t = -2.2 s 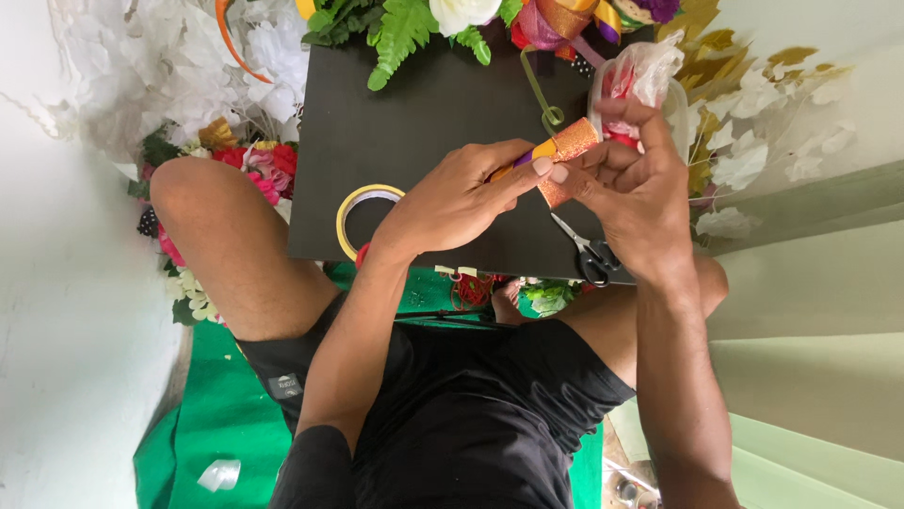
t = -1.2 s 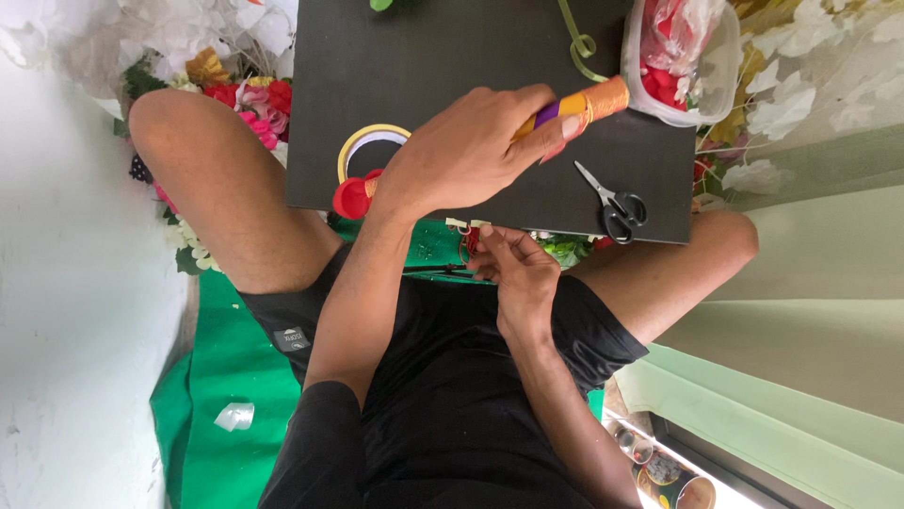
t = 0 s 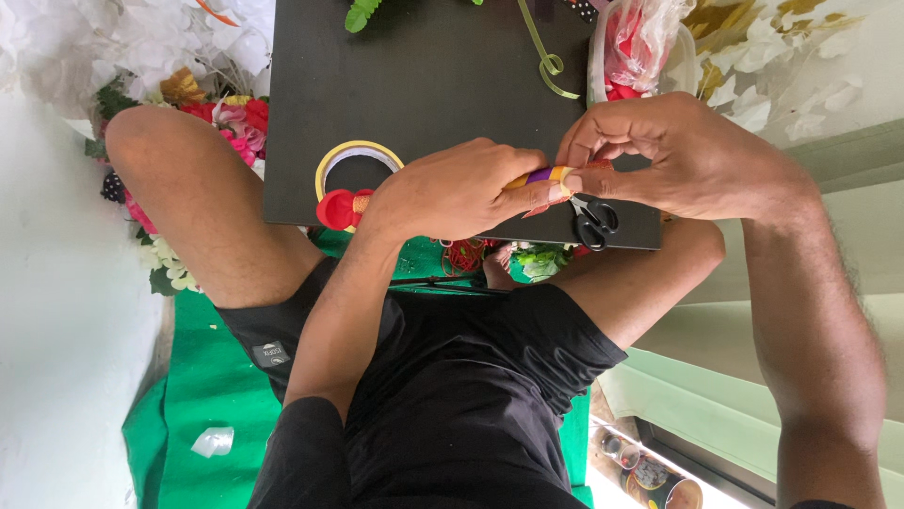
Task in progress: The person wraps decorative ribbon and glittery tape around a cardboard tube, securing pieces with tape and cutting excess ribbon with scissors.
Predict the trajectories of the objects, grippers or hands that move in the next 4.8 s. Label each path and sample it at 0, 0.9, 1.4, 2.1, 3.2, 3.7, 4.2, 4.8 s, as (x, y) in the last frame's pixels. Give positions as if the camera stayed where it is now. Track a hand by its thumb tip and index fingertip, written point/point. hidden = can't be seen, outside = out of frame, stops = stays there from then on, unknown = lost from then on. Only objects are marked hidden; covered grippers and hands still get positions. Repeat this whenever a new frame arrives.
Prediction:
tube wrapped in gold and purple ribbon: (473, 188) (476, 187) (485, 185) (528, 157) (539, 162) (546, 159) (540, 147) (546, 156)
left hand: (565, 188)/(526, 205) (567, 188)/(521, 206) (563, 182)/(523, 199) (585, 98)/(578, 138) (583, 80)/(580, 165) (589, 75)/(588, 162) (588, 69)/(573, 145) (584, 76)/(574, 158)
right hand: (569, 187)/(566, 183) (574, 180)/(572, 178) (581, 178)/(561, 165) (587, 149)/(591, 132) (596, 125)/(594, 131) (597, 117)/(589, 131) (598, 112)/(595, 127) (599, 113)/(597, 127)

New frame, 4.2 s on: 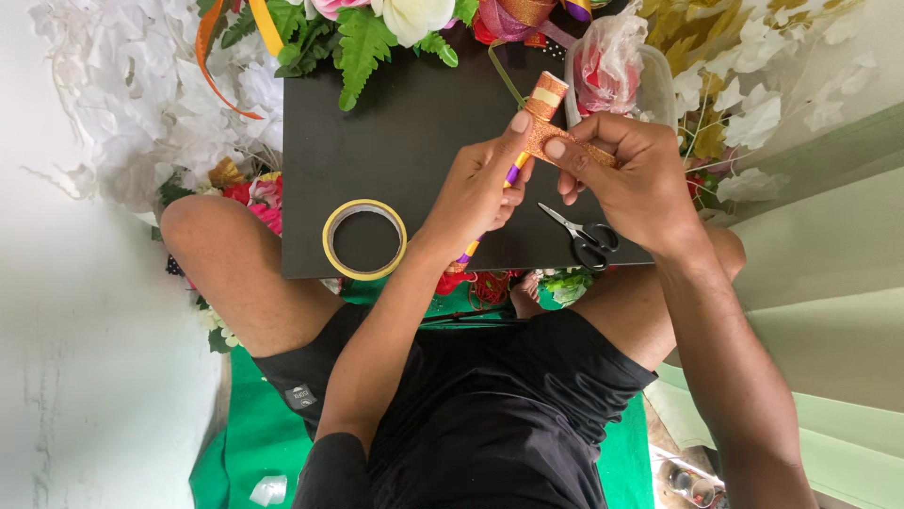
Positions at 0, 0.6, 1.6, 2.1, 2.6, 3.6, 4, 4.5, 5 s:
tube wrapped in gold and purple ribbon: (504, 184) (509, 192) (509, 185) (510, 190) (511, 189) (530, 193) (518, 188) (519, 191) (520, 198)
left hand: (524, 115)/(534, 178) (521, 122)/(533, 190) (521, 109)/(530, 182) (516, 116)/(529, 190) (518, 118)/(533, 189) (552, 131)/(555, 198) (525, 120)/(540, 189) (526, 119)/(540, 192) (522, 121)/(537, 200)

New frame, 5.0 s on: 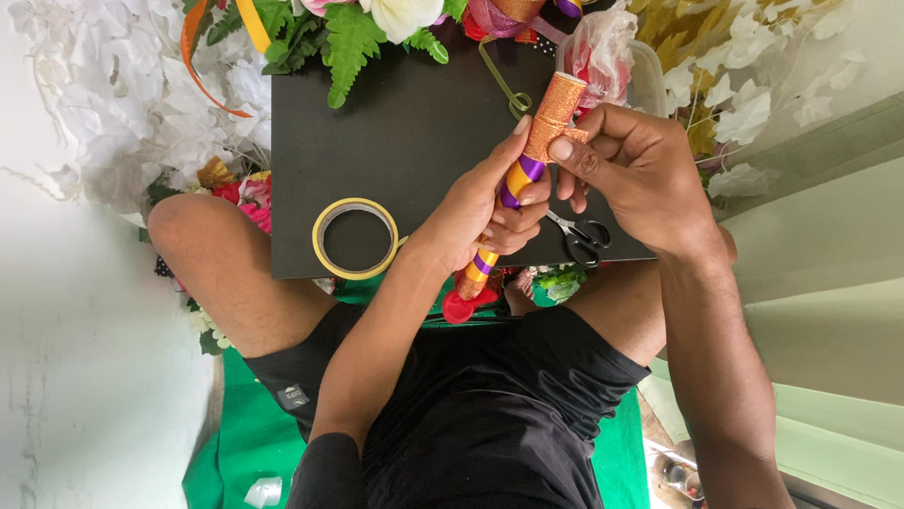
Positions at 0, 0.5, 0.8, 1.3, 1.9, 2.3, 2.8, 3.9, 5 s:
tube wrapped in gold and purple ribbon: (511, 195) (525, 191) (525, 190) (530, 198) (433, 149) (414, 152) (448, 159) (513, 188) (486, 176)
left hand: (512, 118)/(528, 197) (531, 118)/(553, 196) (532, 131)/(549, 193) (538, 134)/(554, 209) (423, 88)/(452, 137) (405, 92)/(435, 133) (439, 96)/(470, 148) (531, 130)/(542, 180) (487, 109)/(506, 172)
right hand: (552, 142)/(557, 154) (561, 137)/(569, 156) (556, 137)/(566, 148) (558, 146)/(570, 148) (502, 255)/(490, 260) (448, 269)/(445, 289) (447, 282)/(442, 289) (550, 131)/(559, 140) (545, 105)/(541, 124)

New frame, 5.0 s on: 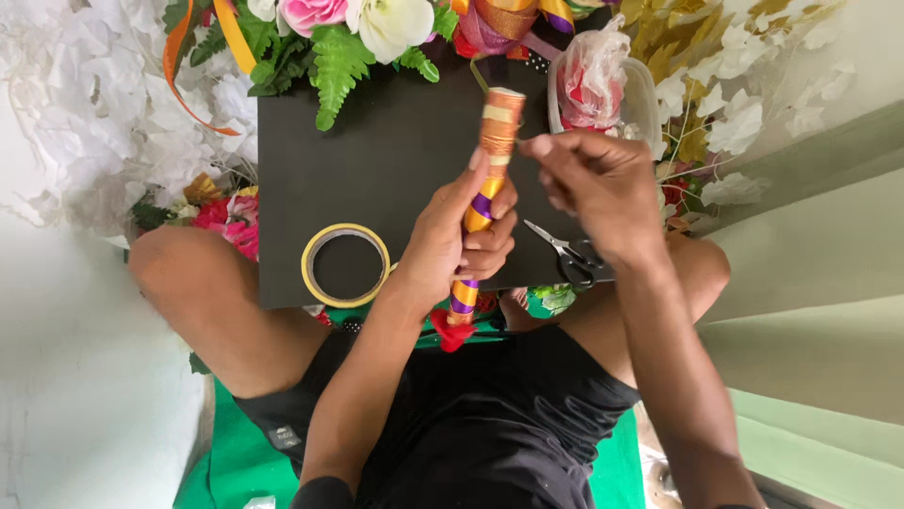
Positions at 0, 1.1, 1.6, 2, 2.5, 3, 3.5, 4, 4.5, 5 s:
tube wrapped in gold and purple ribbon: (479, 215) (495, 197) (491, 196) (492, 197) (493, 200) (491, 207) (502, 195) (479, 160) stops
short copper glitter ribbon strip: hidden outside outside outside (553, 141) (530, 178) stops
yellow tape roll: (346, 264) (346, 264) (346, 264) (346, 264) (346, 264) (346, 264) (346, 264) (356, 262) (363, 311) (434, 361)
black-handled scissors: (565, 253) (565, 253) (565, 253) (565, 253) (565, 253) (565, 253) (565, 253) (565, 253) (565, 253) (584, 260)
left hand: (479, 149)/(500, 210) (494, 158)/(502, 183) (487, 160)/(499, 185) (489, 158)/(498, 184) (479, 161)/(501, 174) (477, 165)/(497, 174) (483, 160)/(494, 166) (431, 235)/(401, 176) (416, 324)/(389, 239) (466, 340)/(443, 311)
right hand: (538, 138)/(534, 157) outside outside outside (580, 133)/(579, 112) (557, 176)/(564, 160) (500, 230)/(508, 205) (479, 192)/(492, 182) (529, 191)/(547, 181) (590, 278)/(604, 269)

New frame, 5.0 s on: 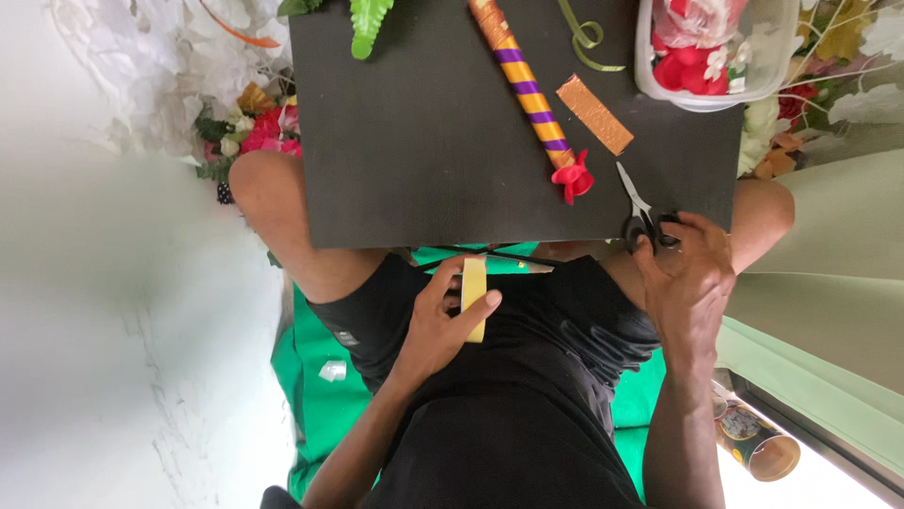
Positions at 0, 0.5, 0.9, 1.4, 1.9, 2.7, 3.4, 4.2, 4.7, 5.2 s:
black-handled scissors: (643, 213) (606, 252) (503, 217) (492, 218) (478, 220) (486, 221) (545, 268) (511, 250) stops
left hand: (497, 300)/(480, 262) (496, 285)/(486, 254) (499, 285)/(483, 251) (497, 276)/(479, 250) (495, 275)/(479, 251) (489, 284)/(483, 267) (469, 254)/(497, 274) (469, 249)/(497, 265) (474, 246)/(495, 253) (482, 259)/(498, 263)
right hand: (644, 238)/(662, 229) (578, 280)/(593, 263) (507, 237)/(515, 222) (502, 233)/(508, 219) (491, 235)/(503, 217) (504, 236)/(512, 213) (544, 294)/(591, 281) (522, 267)/(562, 271) (519, 277)/(560, 267) (525, 270)/(559, 266)

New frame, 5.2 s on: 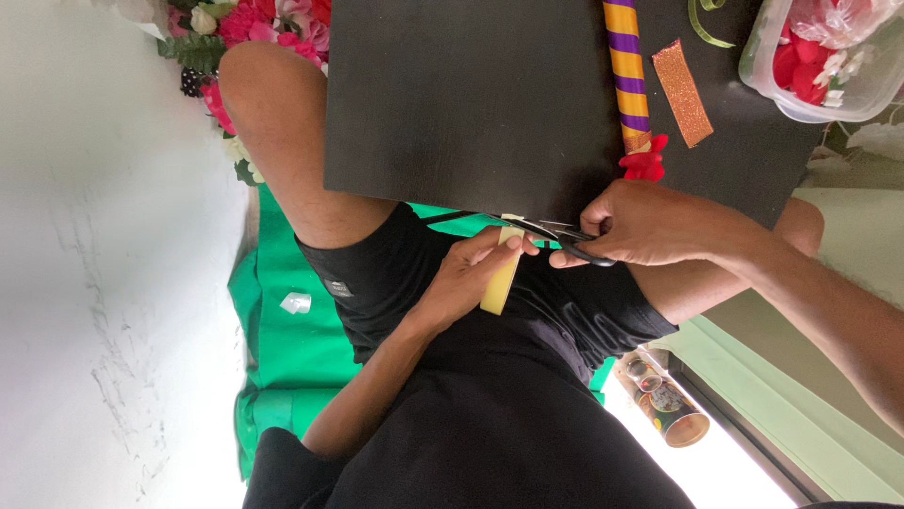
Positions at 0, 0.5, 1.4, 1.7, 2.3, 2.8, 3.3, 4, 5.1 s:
yellow tape roll: (500, 274) (525, 266) (519, 262) (521, 261) (523, 268) (522, 268) (521, 268) (516, 274) (428, 95)
black-handled scissors: (557, 239) (583, 225) (551, 200) (550, 197) (602, 271) (594, 248) (585, 244) (583, 244) (715, 183)
left hand: (521, 239)/(535, 246) (547, 230)/(557, 230) (535, 229)/(541, 230) (539, 232)/(540, 235) (537, 233)/(555, 236) (539, 233)/(557, 236) (539, 231)/(560, 235) (546, 243)/(552, 242) (497, 107)/(456, 43)
right hand: (563, 258)/(599, 260) (597, 257)/(615, 245) (552, 215)/(589, 223) (558, 220)/(594, 210) (595, 303)/(658, 296) (583, 275)/(655, 261) (572, 270)/(645, 260) (584, 277)/(621, 267) (703, 209)/(743, 205)

